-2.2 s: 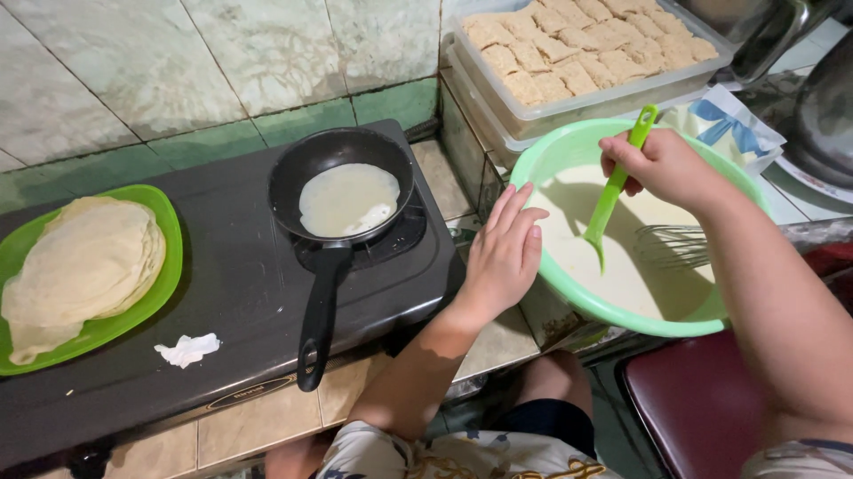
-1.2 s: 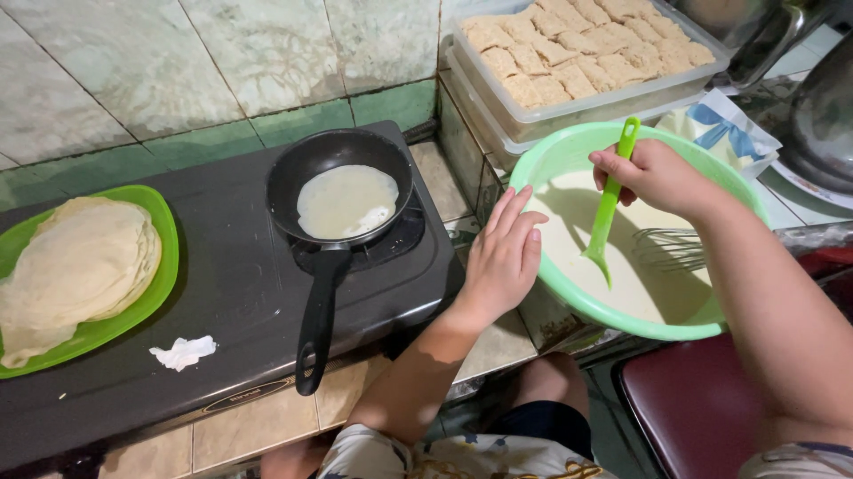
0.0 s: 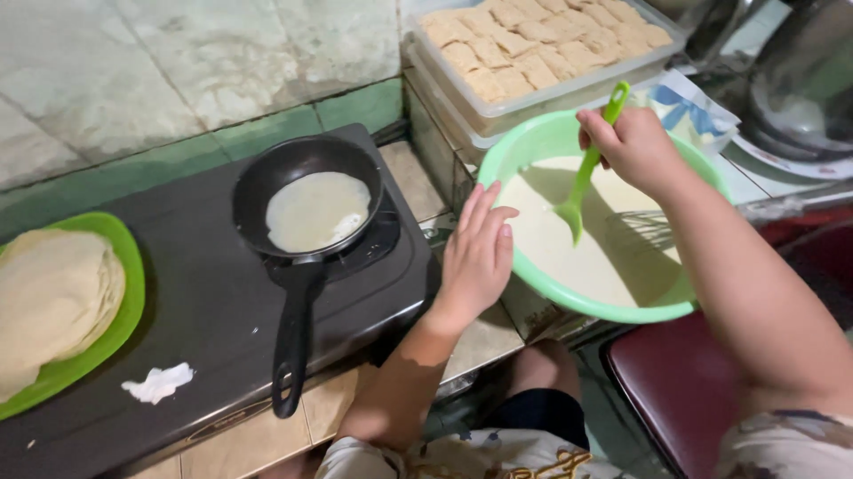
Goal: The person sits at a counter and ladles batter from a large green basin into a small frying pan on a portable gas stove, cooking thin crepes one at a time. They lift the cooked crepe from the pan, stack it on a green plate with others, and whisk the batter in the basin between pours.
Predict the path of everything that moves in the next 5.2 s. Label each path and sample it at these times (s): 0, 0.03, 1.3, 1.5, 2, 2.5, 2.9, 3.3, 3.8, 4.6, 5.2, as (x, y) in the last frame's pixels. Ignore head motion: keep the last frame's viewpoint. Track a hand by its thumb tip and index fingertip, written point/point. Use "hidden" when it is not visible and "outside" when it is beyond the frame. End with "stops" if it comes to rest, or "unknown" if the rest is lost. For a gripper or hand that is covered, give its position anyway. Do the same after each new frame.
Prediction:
green plastic ladle: (588, 166) (590, 162) (614, 148) (598, 144) (585, 177) (585, 225) (583, 224) (568, 182) (585, 148) (562, 159) (562, 189)
right hand: (580, 118)/(588, 149) (582, 114)/(589, 145) (587, 107)/(608, 130) (577, 113)/(593, 132) (559, 147)/(574, 171) (541, 189)/(567, 211) (542, 187)/(565, 211) (551, 151)/(561, 178) (568, 122)/(580, 135) (558, 146)/(553, 156) (563, 146)/(557, 189)

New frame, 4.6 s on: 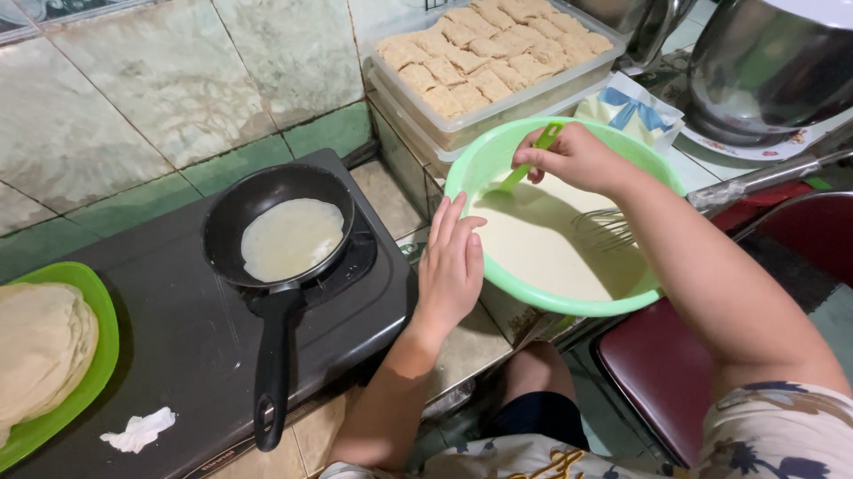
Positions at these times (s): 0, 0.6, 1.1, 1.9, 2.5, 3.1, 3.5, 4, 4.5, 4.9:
green plastic ladle: (524, 168) (526, 195) (553, 224) (548, 209) (546, 160) (575, 155) (567, 151) (539, 155) (530, 176) (549, 209)
right hand: (518, 156)/(515, 166) (521, 155)/(521, 196) (526, 191)/(544, 210) (522, 175)/(514, 189) (538, 130)/(530, 138) (561, 133)/(566, 134) (553, 136)/(557, 136) (532, 141)/(531, 149) (522, 165)/(516, 176) (529, 201)/(519, 205)

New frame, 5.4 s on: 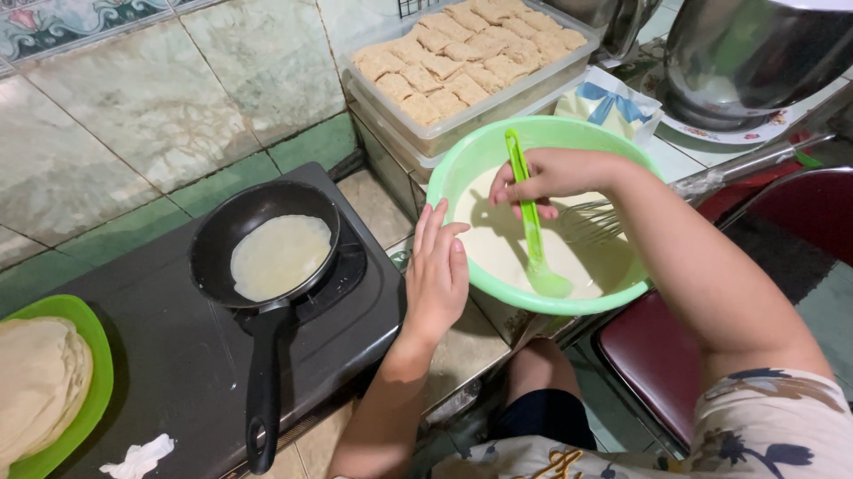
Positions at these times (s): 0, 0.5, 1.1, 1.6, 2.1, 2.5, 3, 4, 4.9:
green plastic ladle: (530, 217) (532, 158) (517, 163) (529, 195) (525, 207) (525, 166) (569, 148) (525, 178) (551, 147)
right hand: (503, 198)/(494, 208) (515, 134)/(512, 142) (501, 155)/(501, 159) (512, 184)/(500, 195) (510, 191)/(492, 203) (521, 145)/(504, 153) (562, 129)/(554, 136) (519, 162)/(505, 180) (544, 130)/(539, 144)

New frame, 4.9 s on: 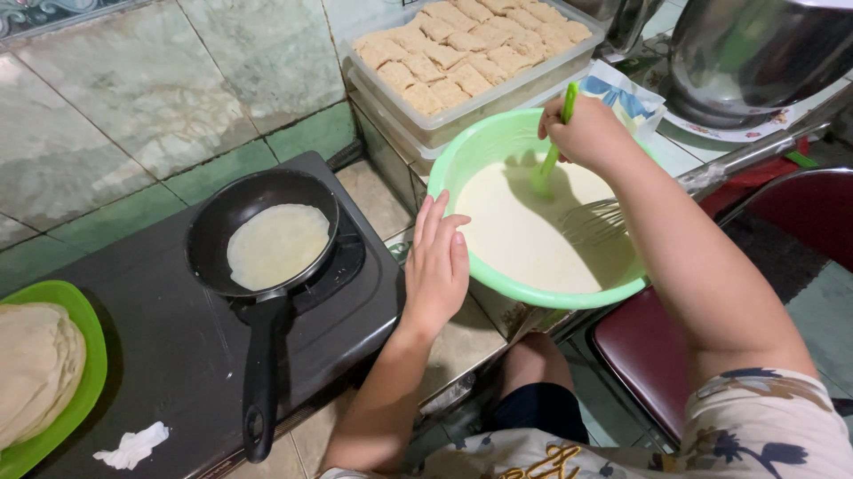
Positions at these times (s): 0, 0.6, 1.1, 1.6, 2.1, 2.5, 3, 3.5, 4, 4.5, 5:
green plastic ladle: (557, 142) (532, 154) (544, 200) (531, 181) (559, 139) (575, 138) (539, 149) (545, 194) (531, 198) (547, 149) (541, 145)
right hand: (551, 125)/(545, 139) (531, 139)/(516, 152) (528, 185)/(517, 205) (525, 158)/(507, 170) (563, 114)/(552, 125) (567, 122)/(562, 128) (537, 133)/(520, 143) (529, 178)/(515, 194) (517, 172)/(501, 186) (550, 123)/(533, 128) (536, 126)/(522, 131)

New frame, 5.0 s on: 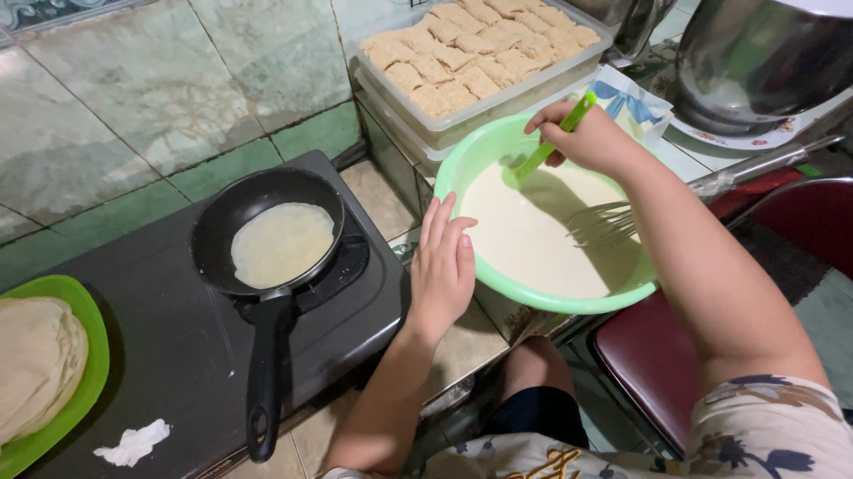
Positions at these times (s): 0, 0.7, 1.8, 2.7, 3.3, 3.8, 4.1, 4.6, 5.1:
green plastic ladle: (548, 146) (551, 189) (536, 167) (541, 159) (561, 149) (541, 175) (537, 165) (563, 141) (573, 134)
right hand: (543, 128)/(529, 133) (536, 175)/(520, 187) (525, 145)/(519, 157) (537, 136)/(528, 150) (558, 123)/(552, 135) (535, 145)/(527, 163) (536, 143)/(524, 157) (560, 123)/(556, 134) (560, 98)/(561, 129)

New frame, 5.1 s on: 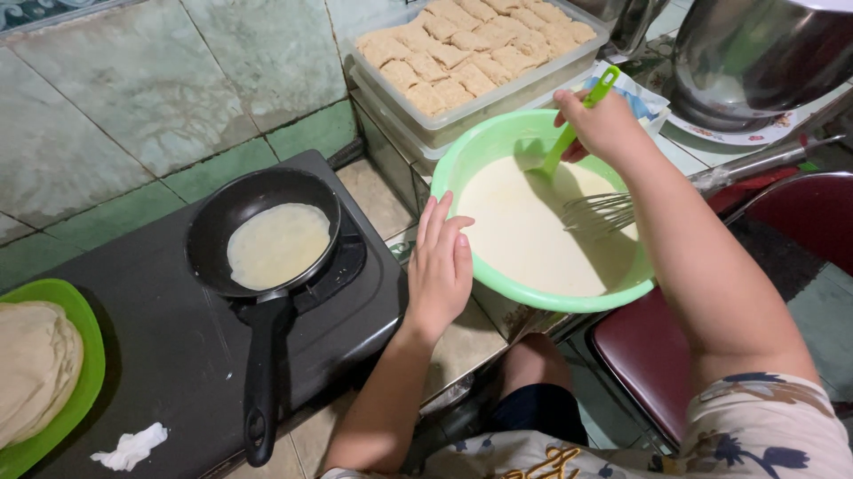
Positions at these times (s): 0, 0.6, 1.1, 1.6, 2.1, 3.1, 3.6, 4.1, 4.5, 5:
green plastic ladle: (570, 130) (564, 149) (546, 148) (567, 134) (587, 141) (537, 163) (544, 197) (544, 155) (559, 139) (535, 158)
right hand: (557, 94)/(559, 125) (558, 116)/(549, 128) (536, 117)/(538, 147) (560, 101)/(563, 131) (565, 108)/(588, 129) (514, 154)/(522, 173) (513, 178)/(531, 204) (524, 127)/(537, 154) (543, 108)/(554, 138) (523, 175)/(521, 168)

